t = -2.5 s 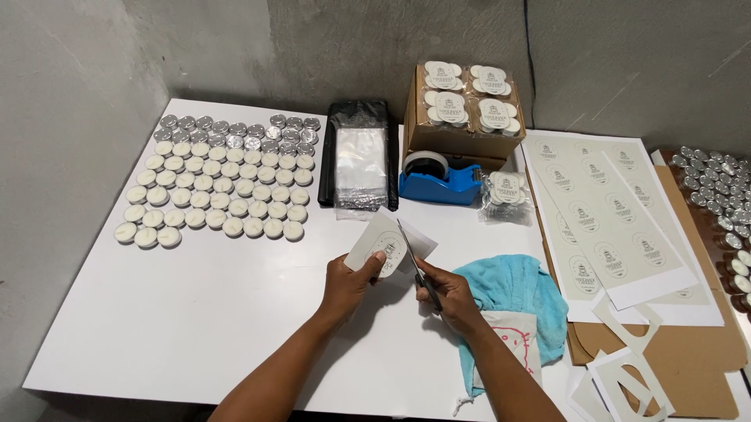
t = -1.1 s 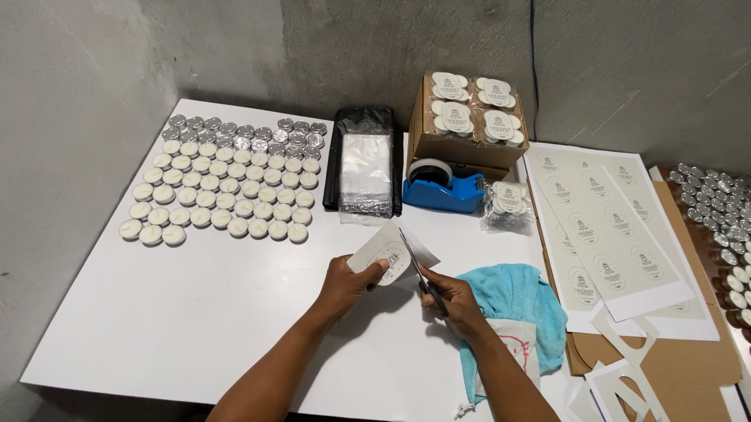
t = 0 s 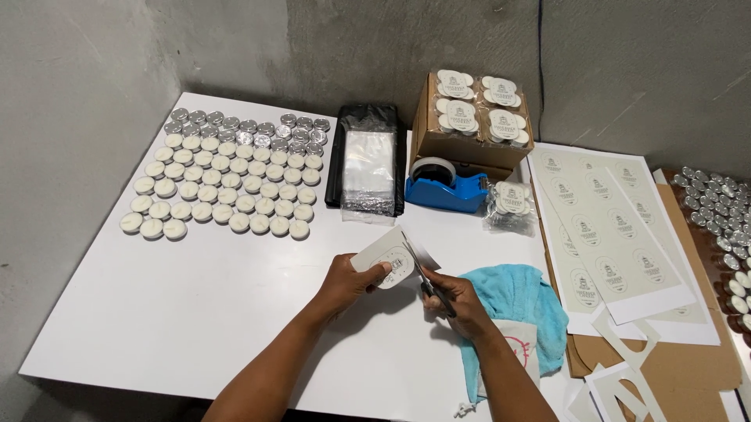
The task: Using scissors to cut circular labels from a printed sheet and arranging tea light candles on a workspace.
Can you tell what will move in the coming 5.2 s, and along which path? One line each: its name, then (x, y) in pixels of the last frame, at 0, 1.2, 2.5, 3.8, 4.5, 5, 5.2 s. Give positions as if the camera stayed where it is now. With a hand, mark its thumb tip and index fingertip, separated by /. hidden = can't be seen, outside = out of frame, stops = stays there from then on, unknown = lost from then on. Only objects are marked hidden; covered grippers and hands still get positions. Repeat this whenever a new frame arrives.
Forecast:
oval printed label: (394, 266) (390, 266) (382, 257) stops
right hand: (425, 299)/(420, 268) (426, 304)/(421, 271) (415, 300)/(416, 266) stops

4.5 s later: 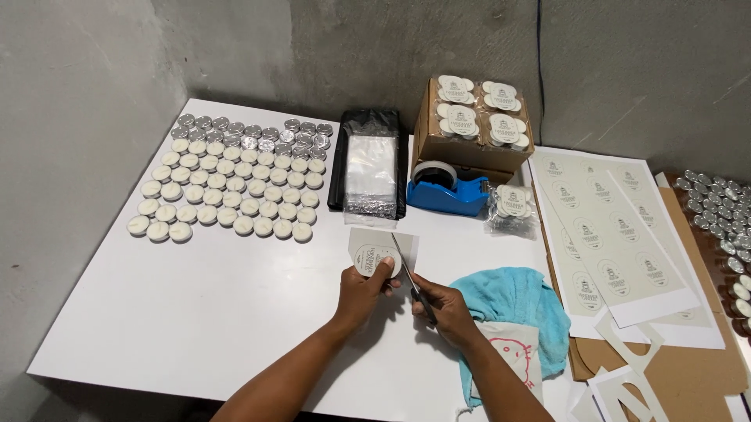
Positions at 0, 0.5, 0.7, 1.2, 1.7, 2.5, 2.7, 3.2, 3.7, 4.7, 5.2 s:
left hand: (392, 258)/(394, 272) (396, 263)/(392, 274) (394, 264)/(391, 276) (392, 267)/(387, 277) (391, 269)/(385, 277) (389, 261)/(386, 275) (387, 261)/(386, 274) (386, 263)/(380, 275) (385, 267)/(378, 276) (386, 262)/(382, 268) (386, 260)/(382, 265)

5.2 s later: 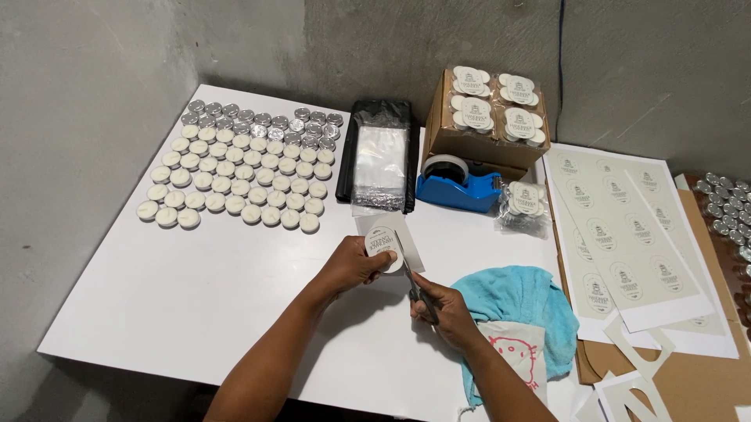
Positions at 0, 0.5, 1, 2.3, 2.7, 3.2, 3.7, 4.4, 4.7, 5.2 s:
oval printed label: (384, 250) (382, 249) (384, 252) (388, 258) (397, 257) (397, 261) (400, 265) stops
square piece of label paper: (391, 243) (391, 243) (389, 245) (392, 249) (396, 249) (395, 245) (400, 250) stops
left hand: (395, 255)/(390, 260) (394, 255)/(388, 262) (395, 258)/(379, 266) (396, 267)/(390, 270) (406, 261)/(401, 269) stops

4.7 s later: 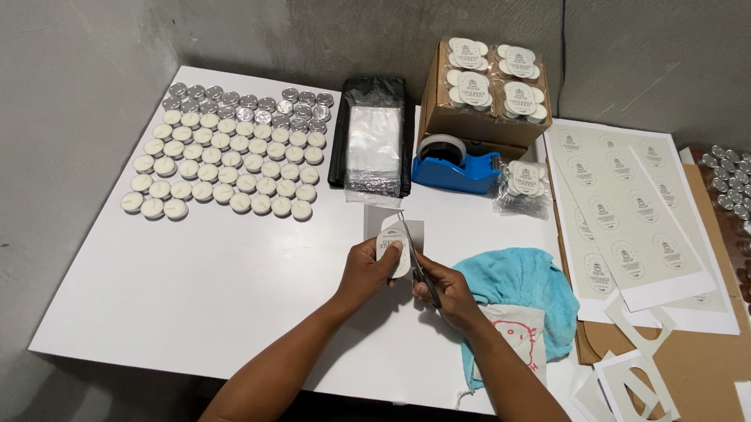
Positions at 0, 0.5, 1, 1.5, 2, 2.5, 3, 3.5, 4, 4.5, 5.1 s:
oval printed label: (393, 252) (392, 253) (390, 254) (388, 254) (385, 255) (380, 257) (383, 255) (382, 254) (379, 255) stops
left hand: (399, 245)/(401, 258) (399, 246)/(400, 257) (398, 248)/(399, 257) (396, 250)/(396, 257) (391, 255)/(393, 256) (390, 254)/(389, 257) (396, 243)/(396, 254) (395, 246)/(393, 256) (391, 250)/(389, 257) stops
right hand: (414, 286)/(411, 251) (417, 287)/(414, 253) (418, 289)/(415, 255) (419, 289)/(416, 256) (421, 292)/(415, 261) (421, 294)/(415, 263) (419, 293)/(416, 261) (419, 293)/(416, 263) (419, 295)/(413, 264) stops

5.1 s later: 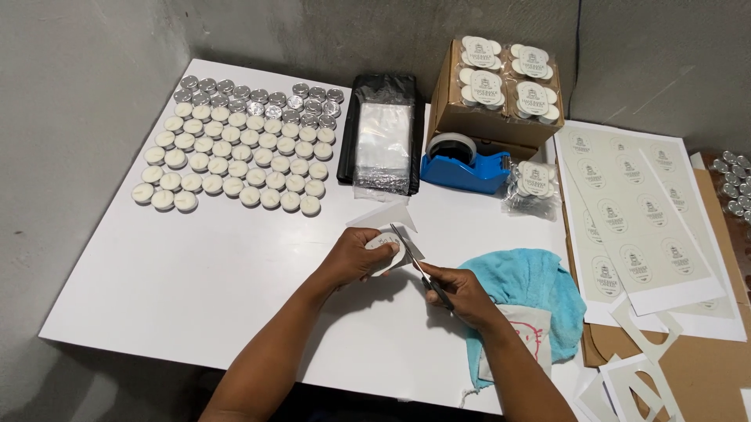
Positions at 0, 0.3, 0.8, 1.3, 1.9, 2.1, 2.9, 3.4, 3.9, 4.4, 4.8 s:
black-handled scissors: (420, 268) (420, 267) (420, 270) (421, 269) (447, 248) (479, 240) (583, 264) (588, 268) stops
oval printed label: (384, 253) (385, 255) (384, 258) (383, 256) (381, 235) (371, 225) (344, 217) (353, 218) (358, 217) (373, 217) (389, 222)
square piece of label paper: (387, 239) (388, 239) (390, 245) (393, 250) (390, 254) (390, 254) (390, 254) (386, 257) (456, 240) (632, 242) (629, 241)
left hand: (399, 249)/(392, 257) (399, 251)/(393, 259) (396, 257)/(389, 263) (397, 254)/(393, 260) (389, 232)/(393, 234) (376, 232)/(382, 220) (344, 216)/(350, 210) (351, 217)/(349, 196) (361, 215)/(359, 205) (373, 219)/(373, 217) (383, 233)/(387, 224)
right hand: (424, 295)/(417, 263) (423, 295)/(417, 262) (425, 294)/(417, 261) (426, 295)/(420, 264) (436, 278)/(439, 248) (480, 268)/(476, 235) (588, 283)/(579, 281) (411, 273)/(413, 245) (490, 255)/(483, 252) (645, 260)/(654, 261) (536, 240)/(535, 234)

